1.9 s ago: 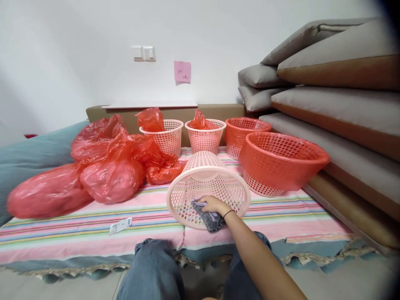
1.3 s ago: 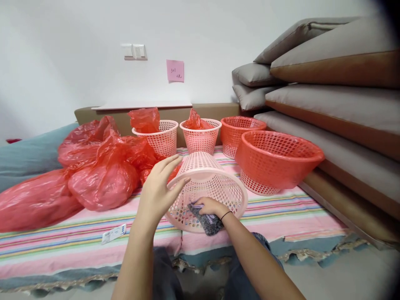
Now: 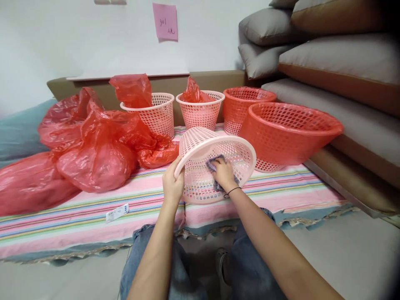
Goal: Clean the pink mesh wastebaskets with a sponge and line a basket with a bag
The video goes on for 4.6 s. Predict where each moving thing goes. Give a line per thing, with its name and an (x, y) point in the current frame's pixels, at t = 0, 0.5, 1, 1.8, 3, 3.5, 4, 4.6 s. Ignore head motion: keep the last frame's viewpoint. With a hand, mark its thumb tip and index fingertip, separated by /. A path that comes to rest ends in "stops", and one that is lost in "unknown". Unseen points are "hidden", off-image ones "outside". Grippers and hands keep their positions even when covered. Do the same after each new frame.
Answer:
pink mesh wastebasket: (212, 165) (213, 164) (215, 164) (215, 164) (200, 166) stops
gray and purple sponge cloth: (217, 171) (206, 183) (205, 184) (206, 182) (216, 183) (214, 183) (213, 177) (214, 182)
left hand: (184, 166)/(184, 159) (184, 166)/(184, 159) (185, 167)/(185, 160) (184, 166)/(184, 160) (206, 181)/(203, 174) (206, 175)/(202, 172) (198, 166)/(200, 164) (196, 169)/(196, 169)
right hand: (214, 172)/(209, 165) (205, 168)/(201, 168) (192, 184)/(192, 172) (211, 169)/(208, 165) (227, 174)/(223, 158) (223, 166)/(218, 165) (223, 163)/(218, 160) (220, 168)/(216, 161)

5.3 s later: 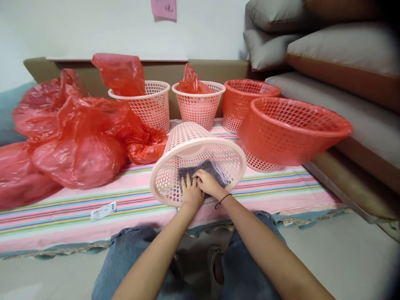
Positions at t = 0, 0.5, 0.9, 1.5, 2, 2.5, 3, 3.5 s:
gray and purple sponge cloth: (201, 176) (200, 180) (199, 180) (195, 183) (192, 183) (188, 184) (190, 185) (192, 173)
left hand: (204, 188)/(200, 177) (208, 189)/(196, 172) (212, 193)/(202, 172) (215, 221)/(204, 212) (189, 208)/(193, 202) unknown
right hand: (200, 177)/(193, 177) (214, 178)/(210, 167) (213, 182)/(203, 170) (208, 175)/(202, 164) (201, 179)/(193, 167) (185, 188)/(179, 175) (196, 189)/(190, 176) (197, 175)/(197, 159)

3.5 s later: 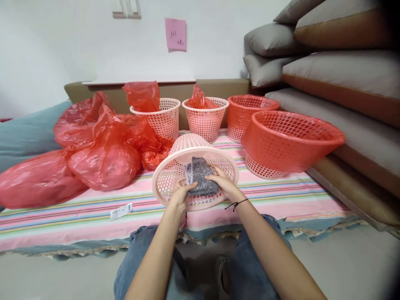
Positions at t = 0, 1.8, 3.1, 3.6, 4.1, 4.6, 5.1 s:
pink mesh wastebasket: (195, 171) (195, 171) (195, 171) (195, 171) (195, 171) (208, 171) (208, 172)
gray and purple sponge cloth: (201, 177) (193, 180) (200, 189) (199, 182) (207, 173) (208, 174) (198, 192)
left hand: (200, 182)/(192, 177) (197, 177)/(194, 176) (195, 175)/(192, 172) (198, 177)/(196, 177) (181, 174)/(173, 168) (180, 176)/(182, 169) (182, 174)/(180, 164)
right hand: (206, 178)/(205, 164) (198, 194)/(195, 189) (199, 183)/(199, 175) (201, 177)/(207, 166) (209, 168)/(208, 171) (208, 168)/(203, 168) (193, 195)/(190, 187)

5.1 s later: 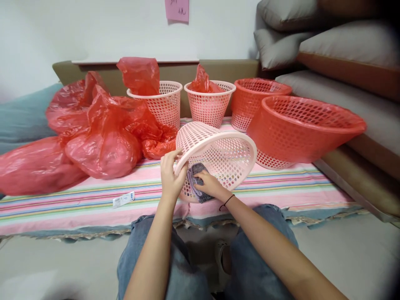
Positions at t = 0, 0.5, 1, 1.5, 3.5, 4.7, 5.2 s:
pink mesh wastebasket: (212, 161) (209, 163) (206, 167) (214, 186) hidden (224, 198) (220, 198)
gray and purple sponge cloth: (200, 182) (199, 182) (201, 191) (217, 221) (238, 212) (233, 233) (211, 229)
left hand: (185, 163)/(183, 153) (184, 167)/(181, 153) (173, 172)/(171, 161) (135, 223)/(136, 192) unknown
right hand: (195, 184)/(192, 177) (194, 187)/(193, 177) (209, 219)/(196, 189) (227, 272)/(210, 222) (237, 238)/(228, 212) (237, 248)/(232, 225) (219, 259)/(203, 231)

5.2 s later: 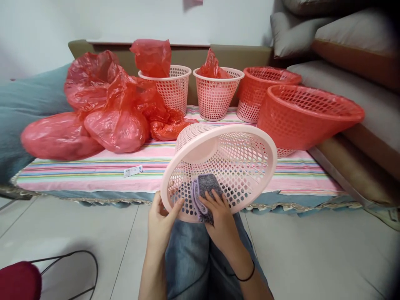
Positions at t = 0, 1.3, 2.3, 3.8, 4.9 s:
gray and purple sponge cloth: (206, 196) (206, 196) (221, 184) (221, 177) (213, 188)
left hand: (182, 197)/(173, 186) (187, 196)/(184, 187) (192, 199)/(191, 199) (177, 195)/(184, 197) (170, 204)/(152, 190)
right hand: (210, 218)/(200, 197) (211, 221)/(199, 197) (219, 204)/(212, 186) (216, 195)/(211, 180) (224, 191)/(220, 184)

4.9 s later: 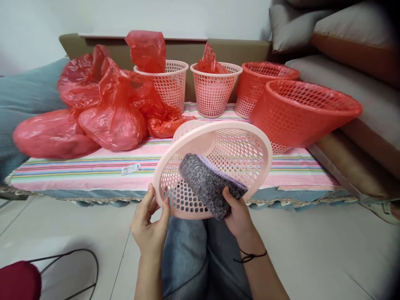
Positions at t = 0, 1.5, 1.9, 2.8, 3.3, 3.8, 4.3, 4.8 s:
pink mesh wastebasket: (212, 167) (204, 160) (208, 160) (207, 159) (207, 160) (208, 160) (203, 161) (205, 161)
gray and purple sponge cloth: (211, 185) (191, 195) (198, 194) (201, 190) (200, 194) (199, 194) (216, 170) (193, 183)
left hand: (167, 201)/(149, 187) (168, 197)/(147, 184) (177, 198)/(155, 185) (191, 193)/(194, 190) (163, 184)/(144, 172) (164, 186)/(155, 177) (177, 202)/(168, 190) (179, 201)/(170, 190)
right hand: (222, 187)/(218, 181) (196, 216)/(182, 198) (204, 214)/(187, 196) (199, 212)/(188, 198) (202, 213)/(187, 198) (201, 216)/(192, 192) (213, 184)/(213, 169) (198, 179)/(193, 176)

